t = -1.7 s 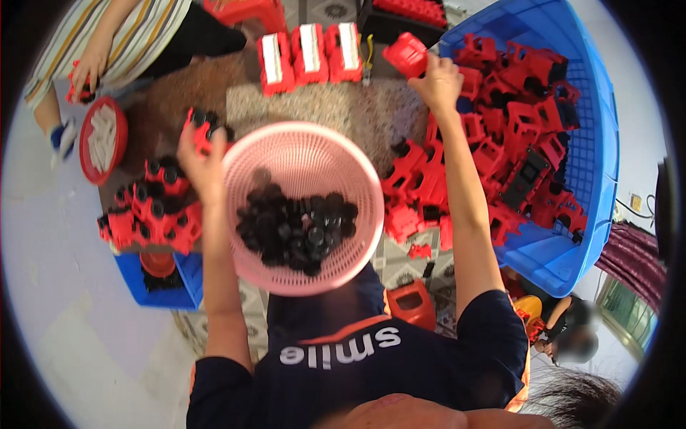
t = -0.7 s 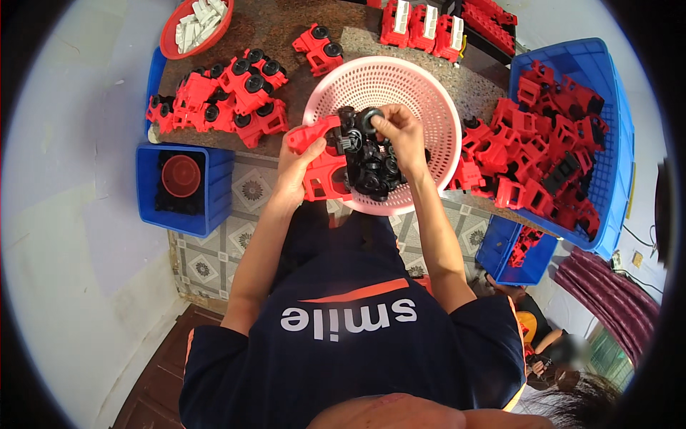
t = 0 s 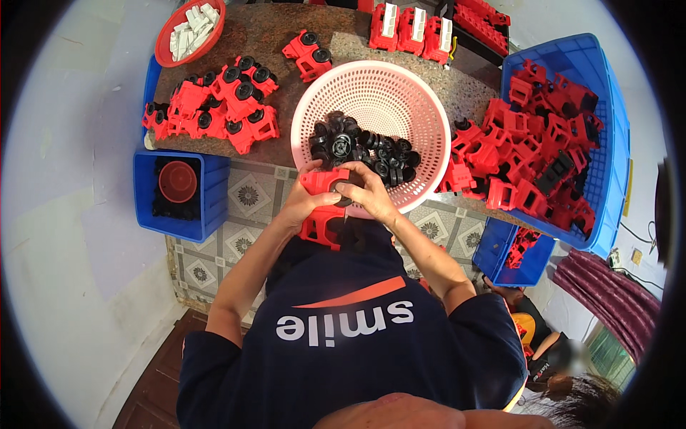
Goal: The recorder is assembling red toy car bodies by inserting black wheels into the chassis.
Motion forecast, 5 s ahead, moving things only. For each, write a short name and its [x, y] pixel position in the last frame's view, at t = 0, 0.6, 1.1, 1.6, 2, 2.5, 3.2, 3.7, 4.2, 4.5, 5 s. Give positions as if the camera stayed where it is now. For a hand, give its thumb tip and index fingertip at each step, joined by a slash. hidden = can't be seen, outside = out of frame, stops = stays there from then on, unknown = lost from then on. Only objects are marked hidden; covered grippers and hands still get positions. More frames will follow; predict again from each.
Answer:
red toy car body: [324, 206] [307, 148] [335, 147] [322, 158] [292, 223] [315, 166] [325, 192] [322, 198] [303, 145] [317, 139] [330, 132]
black toy wheel: [342, 193] [313, 122] [349, 124] [331, 144] hidden hidden hidden hidden hidden hidden hidden
black toy wheel: hidden [356, 130] [356, 161] [343, 184] hidden hidden hidden hidden hidden hidden hidden
black toy wheel: hidden hidden hidden hidden hidden [369, 126] [347, 176] [341, 190] [307, 121] [324, 114] [338, 109]
black toy wheel: hidden hidden hidden hidden hidden hidden [356, 109] [356, 109] [363, 112] [342, 146] [353, 144]
left hand: [337, 196]/[320, 162] [310, 128]/[289, 116] [339, 136]/[320, 114] [340, 184]/[314, 136] [282, 211]/[318, 181] [315, 142]/[303, 133] [337, 178]/[321, 156] [333, 201]/[314, 159] [304, 130]/[297, 116] [320, 124]/[300, 113] [337, 137]/[291, 112]
right hand: [339, 188]/[339, 170] [364, 129]/[358, 121] [361, 157]/[362, 137] [345, 186]/[347, 142] [334, 161]/[328, 145] [378, 132]/[380, 125] [352, 175]/[343, 148] [343, 188]/[339, 153] [365, 116]/[359, 104] [356, 138]/[347, 132] [357, 141]/[354, 123]

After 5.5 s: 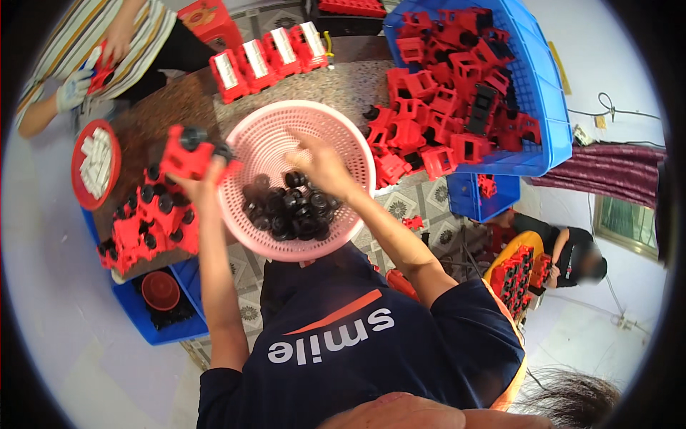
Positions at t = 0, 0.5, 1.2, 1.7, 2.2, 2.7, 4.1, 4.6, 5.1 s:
red toy car body: hidden [422, 102] [239, 212] [257, 238] [270, 243] [280, 264] [253, 223] [254, 238] [260, 267]
black toy wheel: hidden hidden [295, 178] [300, 177] [288, 205] [293, 253] [258, 186] hidden hidden
left hand: [217, 161]/[172, 166] [240, 116]/[206, 110] [241, 221]/[221, 198] [250, 211]/[242, 195] [271, 216]/[251, 194] [290, 262]/[261, 228] [285, 228]/[241, 196] [249, 248]/[231, 204] [248, 258]/[251, 228]
right hand: [288, 157]/[292, 130] [411, 103]/[416, 100] [295, 175]/[296, 161] [307, 179]/[303, 166] [286, 207]/[285, 184] [288, 256]/[283, 220] [285, 218]/[279, 187] [301, 256]/[278, 203] [301, 164]/[308, 148]

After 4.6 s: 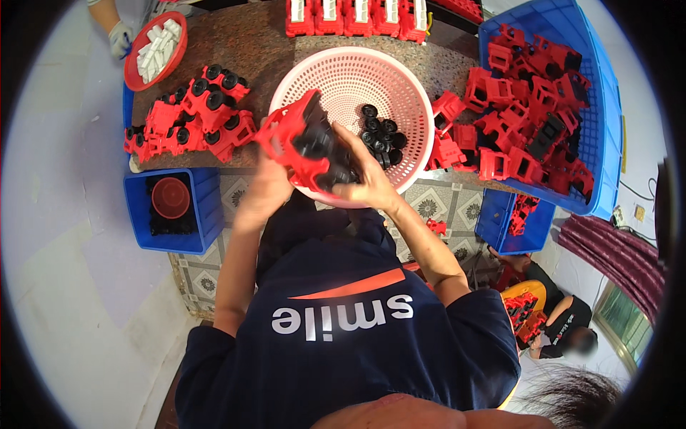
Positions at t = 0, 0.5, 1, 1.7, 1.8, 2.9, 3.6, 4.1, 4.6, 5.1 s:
red toy car body: [303, 143] [290, 187] [311, 166] [311, 197] [310, 197] [311, 137] [251, 56] [272, 62] stops
red toy car body: [447, 108] [447, 108] [447, 108] [447, 108] [447, 108] [447, 108] [442, 108] [455, 72] [325, 130] [327, 150]
black toy wheel: hidden hidden [329, 143] [334, 184] [331, 182] [319, 112] [250, 35] [278, 38] [278, 38] hidden
black toy wheel: hidden hidden hidden hidden hidden [331, 154] [267, 51] [287, 58] [287, 58] hidden
black toy wheel: hidden hidden hidden hidden hidden hidden hidden hidden [382, 127] [348, 132]
left hand: [290, 157]/[284, 117] [281, 173]/[293, 149] [315, 149]/[306, 129] [324, 191]/[314, 158] [320, 186]/[309, 156] [310, 133]/[279, 113] [258, 51]/[253, 56] [446, 104]/[444, 56] [320, 119]/[318, 113] [333, 141]/[324, 116]
right hand: [337, 190]/[334, 129] [360, 117]/[372, 105] [340, 142]/[335, 132] [331, 188]/[327, 160] [333, 181]/[325, 156] [343, 148]/[339, 124] [448, 107]/[462, 99] [442, 81]/[464, 69] [375, 121]/[384, 116] [353, 133]/[357, 121]

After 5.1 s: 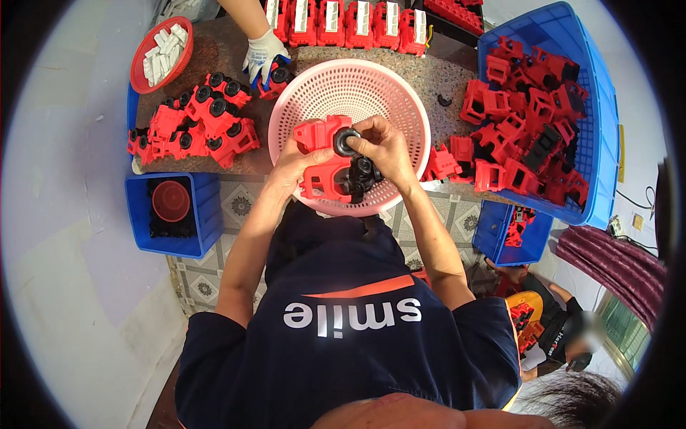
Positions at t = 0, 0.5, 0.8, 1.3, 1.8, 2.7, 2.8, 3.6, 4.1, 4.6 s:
red toy car body: [325, 159] [319, 197] [315, 177] [312, 138] [321, 138] [320, 154] [315, 150] [315, 163] [325, 175] [318, 197]
black toy wheel: [346, 142] [335, 196] [324, 163] [323, 114] [335, 115] [331, 134] [327, 145] hidden hidden hidden
black toy wheel: hidden hidden hidden [364, 145] [350, 151] [344, 175] hidden hidden hidden hidden
black toy wheel: hidden hidden hidden hidden hidden hidden hidden [378, 122] [349, 162] [337, 187]
left hand: [331, 150]/[323, 125] [329, 198]/[305, 156] [316, 163]/[301, 146] [318, 116]/[304, 105] [325, 117]/[303, 107] [341, 169]/[316, 130] [331, 174]/[303, 121] [320, 161]/[301, 135] [327, 175]/[316, 134] [330, 193]/[312, 159]
right hand: [350, 143]/[354, 131] [335, 193]/[335, 166] [345, 148]/[353, 134] [374, 133]/[359, 130] [349, 142]/[345, 136] [341, 162]/[339, 140] [334, 179]/[340, 139] [381, 119]/[378, 115] [346, 157]/[351, 134] [341, 179]/[335, 162]

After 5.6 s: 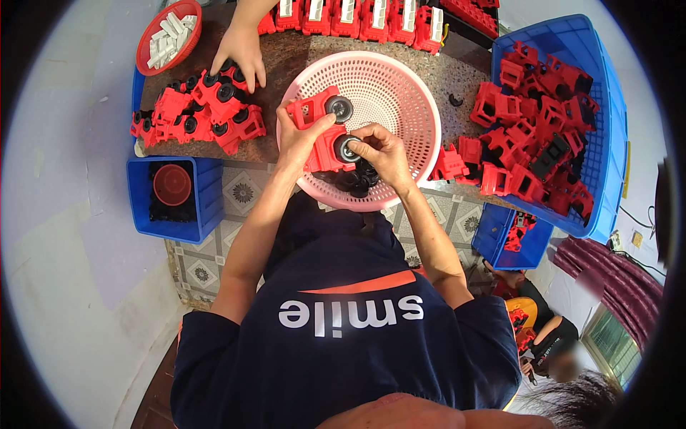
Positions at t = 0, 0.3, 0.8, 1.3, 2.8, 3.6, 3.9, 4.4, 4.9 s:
red toy car body: [323, 130] [318, 132] [313, 120] [276, 55] [290, 63] stops
red toy car body: [449, 164] [449, 164] [449, 164] [450, 164] [334, 158] [317, 133] [325, 133] [339, 137] [336, 143]
black toy wheel: [339, 109] [337, 110] [319, 113] [272, 41] [282, 48] [282, 48] [282, 48] hidden hidden
black toy wheel: [347, 149] [344, 150] [334, 144] [287, 56] [298, 63] [298, 63] [298, 63] hidden hidden
black toy wheel: hidden hidden hidden hidden [354, 148] [329, 111] [339, 112] [352, 115] [349, 125]
black toy wheel: hidden hidden hidden hidden hidden [374, 135] [349, 148] [360, 154] [358, 170]
left hand: [331, 116]/[301, 101] [327, 122]/[307, 100] [327, 150]/[300, 112] [288, 53]/[258, 53] [351, 155]/[324, 117] [329, 116]/[317, 103] [334, 114]/[329, 106] [354, 154]/[320, 119] [353, 172]/[330, 123]
right hand: [351, 147]/[351, 138] [345, 141]/[351, 118] [338, 148]/[341, 123] [444, 174]/[463, 152] [354, 149]/[365, 128] [375, 135]/[379, 130] [352, 150]/[362, 143] [360, 146]/[368, 125] [354, 168]/[354, 132]

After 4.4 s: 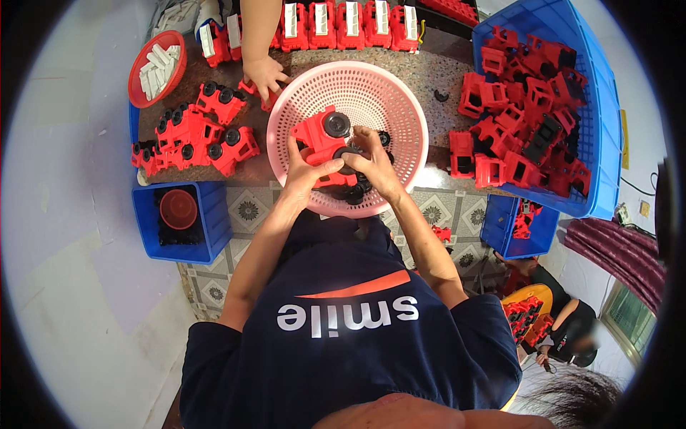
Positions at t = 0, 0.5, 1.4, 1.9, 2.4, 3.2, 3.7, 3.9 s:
red toy car body: [326, 147] [323, 155] [316, 164] [318, 182] [308, 198] [297, 140] [283, 138] [284, 130]
black toy wheel: [348, 161] [346, 177] hidden hidden hidden hidden hidden hidden
black toy wheel: hidden hidden [383, 130] [337, 168] [317, 201] [311, 119] [303, 118] [306, 112]
left hand: [342, 163]/[307, 131] [341, 180]/[315, 135] [306, 148]/[298, 131] [321, 167]/[309, 137] [317, 212]/[299, 160] [310, 128]/[272, 114] [316, 165]/[291, 118] [309, 160]/[283, 113]
right hand: [347, 153]/[354, 132] [341, 176]/[340, 141] [376, 124]/[383, 119] [335, 166]/[346, 129] [317, 202]/[321, 165] [328, 159]/[334, 149] [320, 161]/[324, 119] [314, 160]/[322, 121]

